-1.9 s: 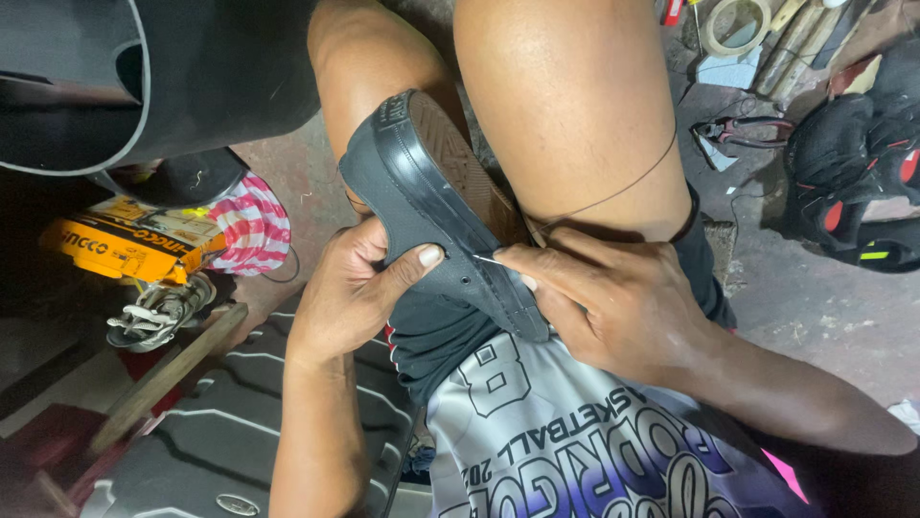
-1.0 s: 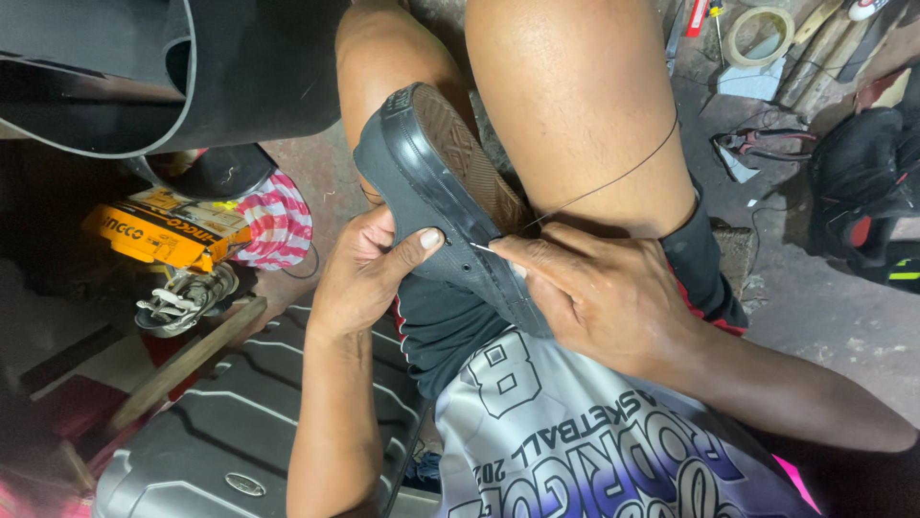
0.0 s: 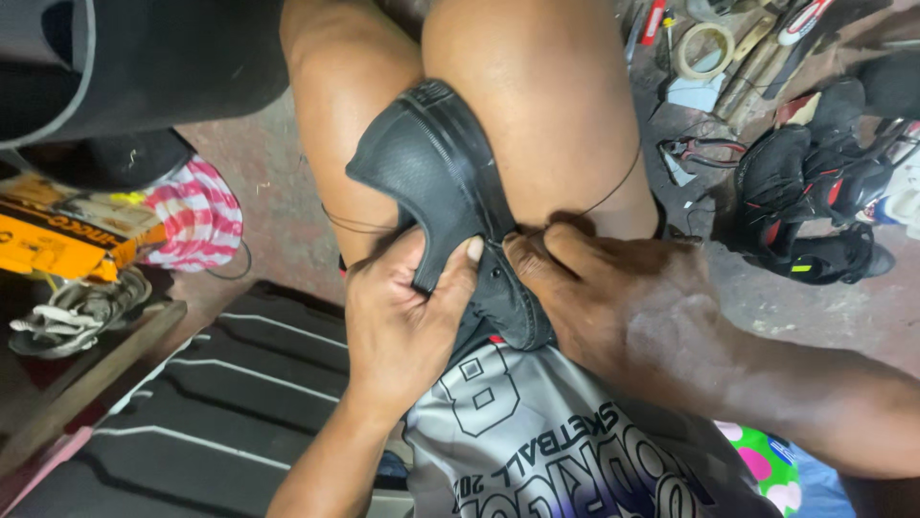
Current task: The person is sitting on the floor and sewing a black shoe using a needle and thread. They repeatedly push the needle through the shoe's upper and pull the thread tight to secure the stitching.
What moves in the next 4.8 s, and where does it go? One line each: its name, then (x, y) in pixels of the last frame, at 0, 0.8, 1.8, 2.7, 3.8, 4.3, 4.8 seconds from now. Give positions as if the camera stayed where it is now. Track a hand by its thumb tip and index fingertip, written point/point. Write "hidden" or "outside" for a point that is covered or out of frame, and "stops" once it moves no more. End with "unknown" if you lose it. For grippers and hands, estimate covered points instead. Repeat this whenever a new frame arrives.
black rubber shoe: (453, 216) (467, 226) (463, 221) (463, 219) (468, 205) (445, 201) (442, 202)
stitching awl with wooden handle: (503, 246) (518, 262) (517, 256) hidden (564, 298) (580, 282) (599, 261)
black thread: (611, 194) (611, 194) (624, 187) (619, 171) (524, 274) (639, 196) (577, 194)
left hand: (471, 246)/(468, 244) (412, 277)/(424, 240) (433, 250)/(423, 254) (442, 259)/(443, 249) (480, 282)/(478, 241) (553, 315)/(526, 169) (554, 323)/(499, 169)
right hand: (551, 286)/(519, 240) (540, 271)/(541, 266) (545, 282)/(526, 255) (529, 260)/(609, 241) (547, 302)/(557, 277) (529, 281)/(527, 272) (777, 228)/(774, 178)

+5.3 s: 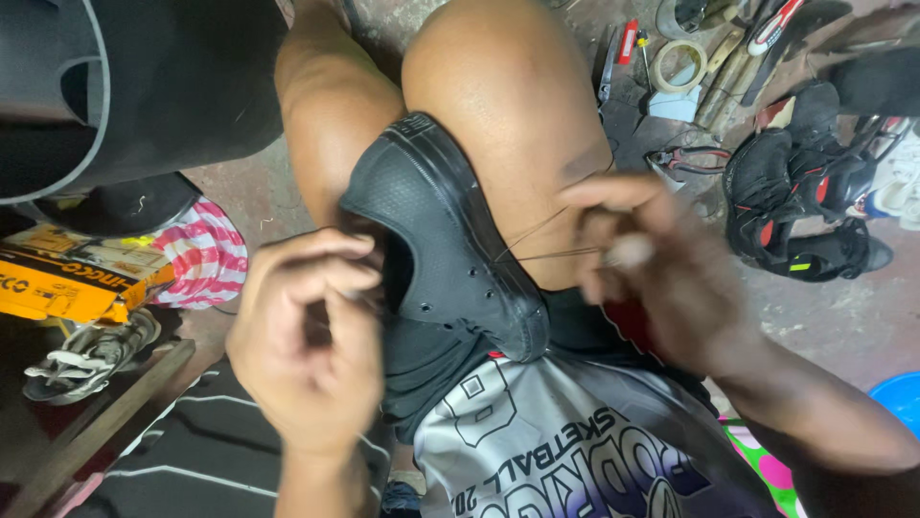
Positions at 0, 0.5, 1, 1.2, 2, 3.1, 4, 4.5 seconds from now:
stitching awl with wooden handle: (586, 250) (531, 278) (544, 286) (546, 284) (536, 279) (526, 281) (535, 247) (540, 226)
black thread: (538, 227) (591, 196) (596, 200) (599, 196) (304, 242) (580, 195) (534, 282) (584, 182)
left hand: (377, 273)/(381, 251) (338, 274)/(308, 320) (410, 300)/(413, 258) (426, 310)/(426, 279) (183, 239)/(195, 253) (342, 275)/(346, 266) (398, 299)/(383, 295) (428, 308)/(429, 282)
right hand: (604, 247)/(561, 198) (470, 320)/(492, 224) (478, 320)/(503, 227) (482, 319)/(501, 228) (469, 315)/(490, 224) (480, 324)/(485, 224) (562, 284)/(576, 288) (513, 262)/(534, 274)

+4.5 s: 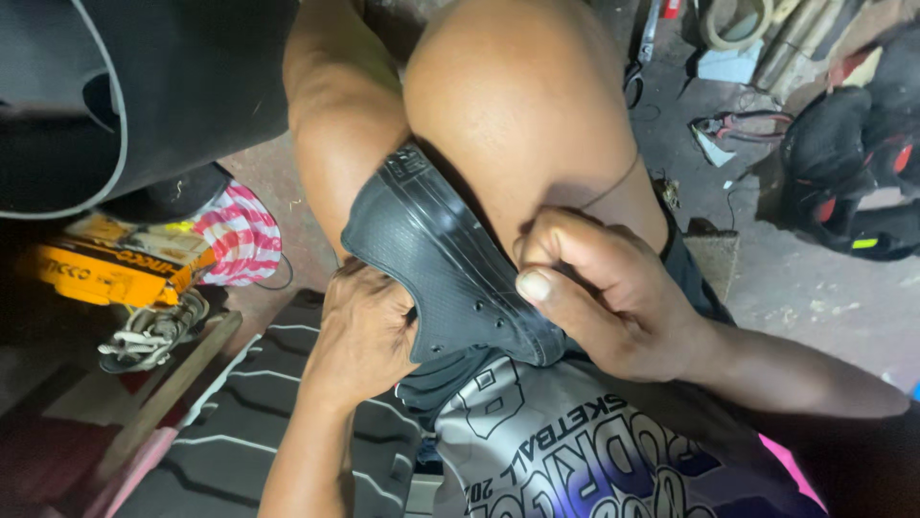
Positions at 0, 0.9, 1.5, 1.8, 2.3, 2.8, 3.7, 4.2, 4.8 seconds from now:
black rubber shoe: (448, 259) (439, 262) (433, 266) (428, 269) (434, 282) (429, 278) (427, 264) (420, 256) (441, 281)
stitching awl with wooden handle: (558, 242) (513, 280) (484, 305) (485, 312) (463, 326) (473, 321) (473, 276) (482, 284) (494, 294)
black thread: (611, 187) (600, 216) (600, 216) (600, 216) (600, 216) (600, 216) (600, 216) (600, 216) (612, 205)
left hand: (442, 312)/(444, 286) (437, 302)/(428, 289) (427, 299)/(432, 280) (415, 297)/(425, 276) (407, 300)/(421, 274) (419, 305)/(433, 283) (435, 291)/(428, 288) (423, 292)/(414, 292) (412, 298)/(410, 273)
right hand: (527, 279)/(549, 292) (698, 231)/(664, 206) (533, 325)/(502, 298) (538, 326)/(502, 302) (518, 348)/(476, 323) (525, 343)/(486, 316) (525, 326)/(489, 278) (490, 303)/(488, 294) (508, 301)/(500, 285)

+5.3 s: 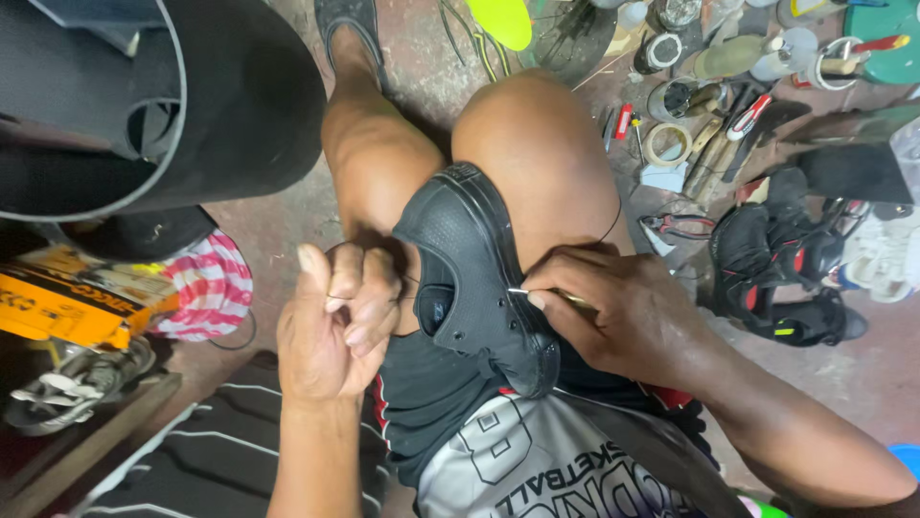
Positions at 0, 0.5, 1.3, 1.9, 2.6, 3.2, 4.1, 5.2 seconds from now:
black rubber shoe: (482, 276) (488, 279) (484, 275) (479, 267) (481, 265) (489, 256) (473, 239) (496, 235)
stitching awl with wooden handle: (532, 294) (540, 293) (537, 291) (517, 284) hidden hidden (583, 297) (551, 303)
black thread: (407, 278) (391, 268) (423, 279) (601, 230) (606, 220) (572, 255) (523, 311) (586, 213)
left hand: (294, 247)/(331, 306) (316, 256)/(328, 254) (349, 274)/(376, 296) (445, 288)/(443, 292) (457, 287)/(453, 285) (525, 321)/(511, 294) (545, 325)/(544, 216) (487, 300)/(487, 260)
right hand: (539, 300)/(533, 286) (546, 296)/(541, 286) (548, 297)/(539, 285) (548, 314)/(526, 282) (525, 299)/(562, 284) (581, 300)/(633, 292) (541, 311)/(535, 279) (568, 288)/(550, 249)

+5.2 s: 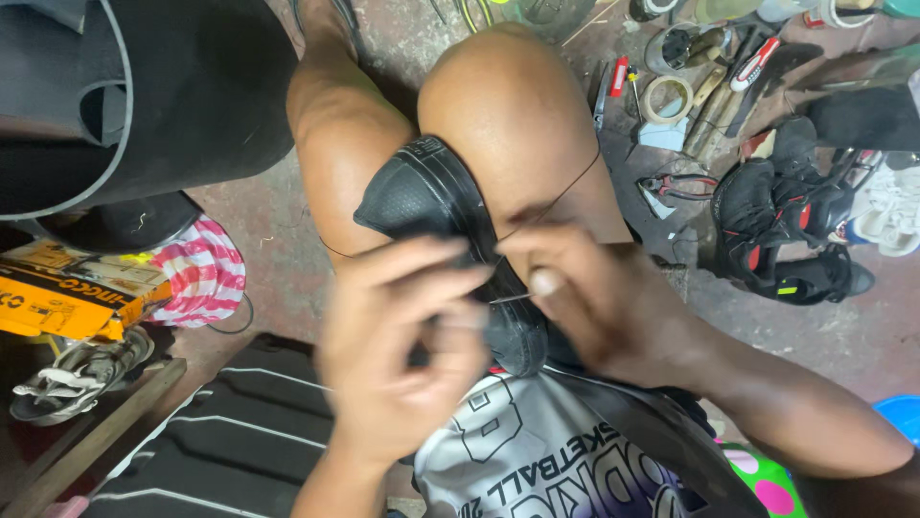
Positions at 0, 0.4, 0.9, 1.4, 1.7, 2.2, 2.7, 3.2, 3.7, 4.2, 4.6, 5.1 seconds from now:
black rubber shoe: (453, 230) (441, 256) (434, 257) (447, 257) (449, 260) (453, 256) (451, 258) (445, 270) (446, 263) (429, 270) (443, 297) (433, 291)
stitching awl with wooden handle: (523, 296) (525, 294) (519, 286) (529, 288) (519, 281) (546, 274) (634, 235) (679, 221) (719, 209) (504, 295) (475, 310) (459, 314)
black thread: (561, 194) (564, 192) (367, 269) (564, 196) (352, 268) (584, 190) (566, 273) (602, 180) (594, 209) stops
left hand: (449, 301)/(443, 260) (410, 295)/(380, 306) (321, 275)/(315, 266) (414, 288)/(383, 301) (240, 245)/(236, 300) (420, 293)/(402, 295) (416, 298)/(404, 290) (418, 322)/(433, 293) (443, 291)/(385, 315) (403, 295)/(417, 289) (377, 307)/(403, 281) (398, 305)/(421, 281)
right hand: (541, 279)/(519, 238) (468, 335)/(490, 231) (463, 326)/(490, 223) (513, 356)/(522, 229) (508, 325)/(521, 274) (541, 294)/(545, 279) (616, 245)/(603, 274) (545, 233)/(564, 260) (772, 162)/(705, 164) (555, 317)/(521, 285) (531, 329)/(493, 300) (519, 340)/(474, 309)

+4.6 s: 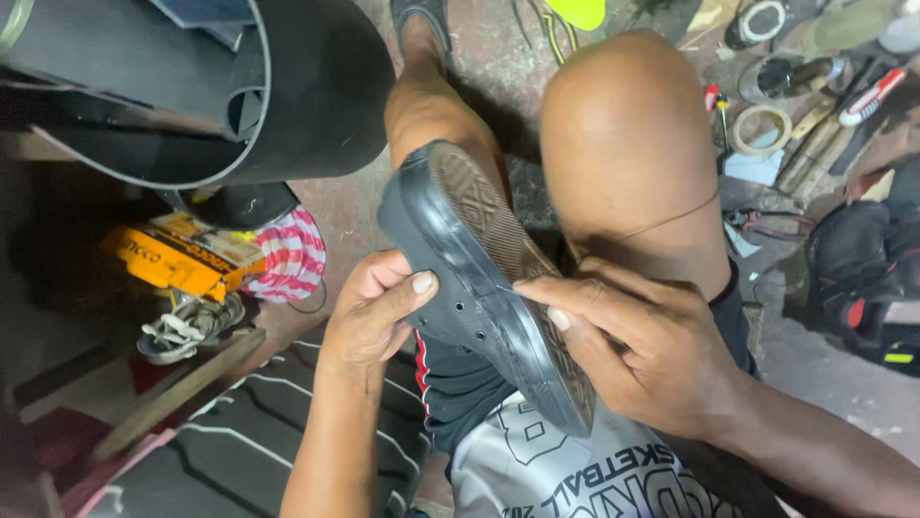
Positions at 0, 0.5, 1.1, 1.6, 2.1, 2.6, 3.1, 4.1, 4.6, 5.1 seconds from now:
black rubber shoe: (486, 281) (480, 274) (471, 263) (485, 254) (487, 250) (476, 249) (488, 269) stops
stitching awl with wooden handle: (513, 289) (498, 294) (502, 285) (506, 258) (503, 258) (507, 266) (526, 273) (518, 267) (544, 260) (571, 252)
black thread: (664, 222) (664, 222) (664, 222) (664, 222) (629, 226) (419, 271) (479, 251) (620, 202) (621, 203) (566, 251)
left hand: (426, 282)/(452, 263) (444, 284)/(469, 266) (458, 282)/(477, 270) (455, 277)/(466, 270) (461, 285)/(463, 269) (370, 268)/(372, 272) (445, 284)/(445, 276) (452, 258)/(448, 264) (463, 268)/(460, 265) (470, 271)/(450, 276)
right hand: (564, 315)/(530, 281) (552, 327)/(512, 290) (551, 317)/(516, 281) (555, 304)/(518, 257) (544, 303)/(513, 258) (527, 281)/(524, 268) (541, 286)/(531, 265) (544, 288)/(529, 266) (562, 304)/(545, 280) (537, 269)/(605, 262)

